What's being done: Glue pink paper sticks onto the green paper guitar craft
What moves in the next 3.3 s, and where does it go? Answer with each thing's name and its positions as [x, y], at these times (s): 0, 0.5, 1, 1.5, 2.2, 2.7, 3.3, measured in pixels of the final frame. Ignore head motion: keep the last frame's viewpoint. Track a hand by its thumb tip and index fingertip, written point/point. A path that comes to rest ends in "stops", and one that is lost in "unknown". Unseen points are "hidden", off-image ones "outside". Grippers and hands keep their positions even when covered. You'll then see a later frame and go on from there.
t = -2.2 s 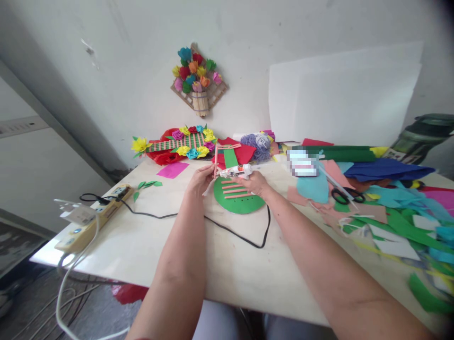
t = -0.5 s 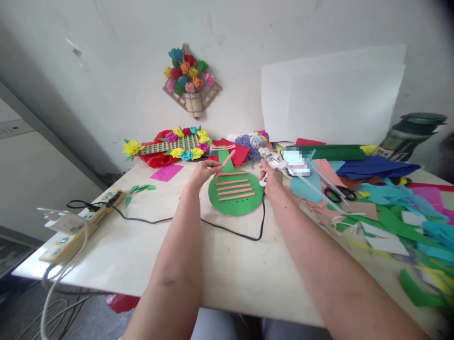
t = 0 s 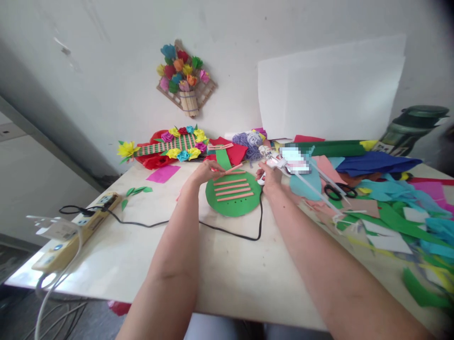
white hot glue gun: [272, 159] [272, 158] [272, 159] [272, 159] [271, 159] [271, 159] [262, 157]
left hand: [223, 175]/[225, 172] [225, 177]/[224, 173] [225, 177]/[225, 176] [226, 177]/[226, 176] [226, 177]/[226, 177] [226, 176]/[226, 176] [209, 171]/[207, 169]
right hand: [260, 163]/[263, 166] [260, 163]/[262, 166] [259, 162]/[261, 166] [259, 163]/[261, 166] [259, 163]/[261, 167] [259, 163]/[261, 167] [252, 162]/[252, 167]

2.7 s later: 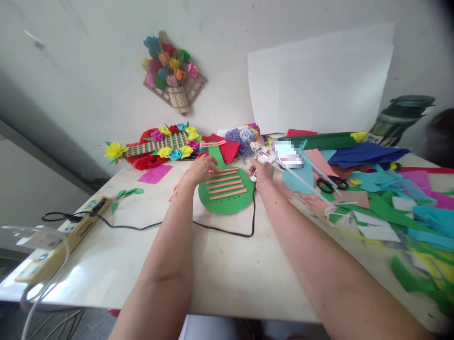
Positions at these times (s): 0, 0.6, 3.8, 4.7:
white hot glue gun: [263, 155] [254, 153] [240, 158] [247, 157]
left hand: [219, 174]/[219, 174] [201, 170]/[199, 168] [199, 167]/[194, 162] [201, 178]/[199, 167]
right hand: [251, 159]/[253, 163] [244, 158]/[245, 163] [233, 168]/[234, 166] [240, 163]/[242, 167]

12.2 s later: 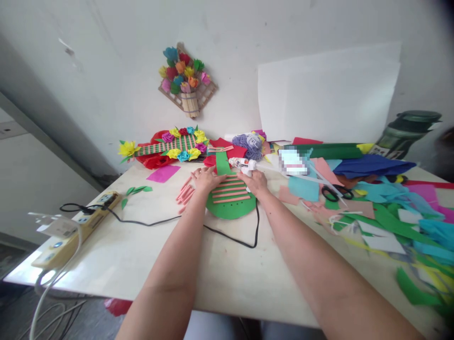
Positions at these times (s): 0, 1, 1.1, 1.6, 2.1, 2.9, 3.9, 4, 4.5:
white hot glue gun: [244, 165] [256, 161] [258, 161] [257, 161] [253, 161] [249, 162] stops
left hand: [225, 175]/[215, 167] [212, 171]/[210, 172] [213, 172]/[211, 174] [216, 177]/[213, 176] [216, 177]/[214, 176] [215, 177]/[213, 176] [213, 177]/[212, 175] stops
right hand: [238, 173]/[243, 175] [249, 168]/[248, 172] [249, 168]/[248, 172] [249, 168]/[248, 171] [246, 169]/[246, 170] [243, 169]/[243, 171] stops

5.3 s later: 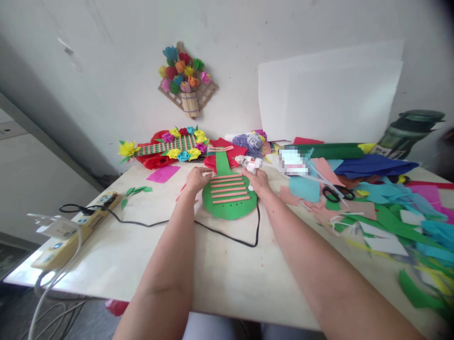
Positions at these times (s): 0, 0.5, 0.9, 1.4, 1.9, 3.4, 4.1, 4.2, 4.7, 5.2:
pink paper stick: [228, 176] [228, 175] [229, 175] [229, 171] [224, 167] [273, 173] [283, 173] [282, 173] [274, 172] [272, 173]
white hot glue gun: [250, 162] [250, 163] [251, 163] [255, 162] [256, 161] [258, 181] stops
left hand: [210, 174]/[211, 171] [216, 174]/[216, 172] [225, 177]/[223, 175] [225, 173]/[223, 173] [226, 170]/[220, 164] [277, 172]/[272, 164] [286, 174]/[280, 165] [286, 175]/[279, 166] [278, 173]/[272, 164] [277, 173]/[270, 164]
right hand: [243, 170]/[244, 170] [244, 170]/[244, 170] [245, 169]/[246, 170] [248, 167]/[249, 169] [250, 168]/[257, 166] [290, 169]/[291, 173] [327, 186]/[334, 181] [325, 186]/[333, 181] [326, 173]/[322, 171] [295, 174]/[292, 172]

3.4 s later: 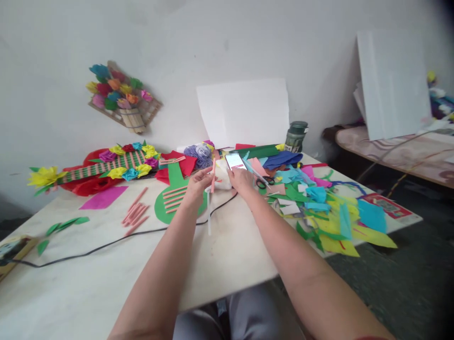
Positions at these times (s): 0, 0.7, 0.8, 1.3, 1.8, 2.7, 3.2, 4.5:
pink paper stick: [214, 176] [221, 175] [221, 175] [215, 175] [214, 176] [215, 176] [206, 179] [192, 189]
black-handled scissors: [263, 180] [263, 180] [263, 180] [263, 180] [263, 180] [256, 167] [252, 159] [210, 176]
left hand: [214, 175]/[213, 169] [222, 175]/[220, 169] [222, 176]/[219, 169] [216, 175]/[214, 169] [215, 175]/[212, 169] [216, 177]/[216, 171] [206, 181]/[208, 174] [198, 186]/[198, 188]
right hand: [229, 170]/[233, 174] [259, 179]/[263, 174] [258, 180]/[262, 175] [255, 170]/[253, 168] [236, 174]/[235, 173] [257, 178]/[261, 175] [248, 162]/[251, 166] [200, 179]/[203, 172]

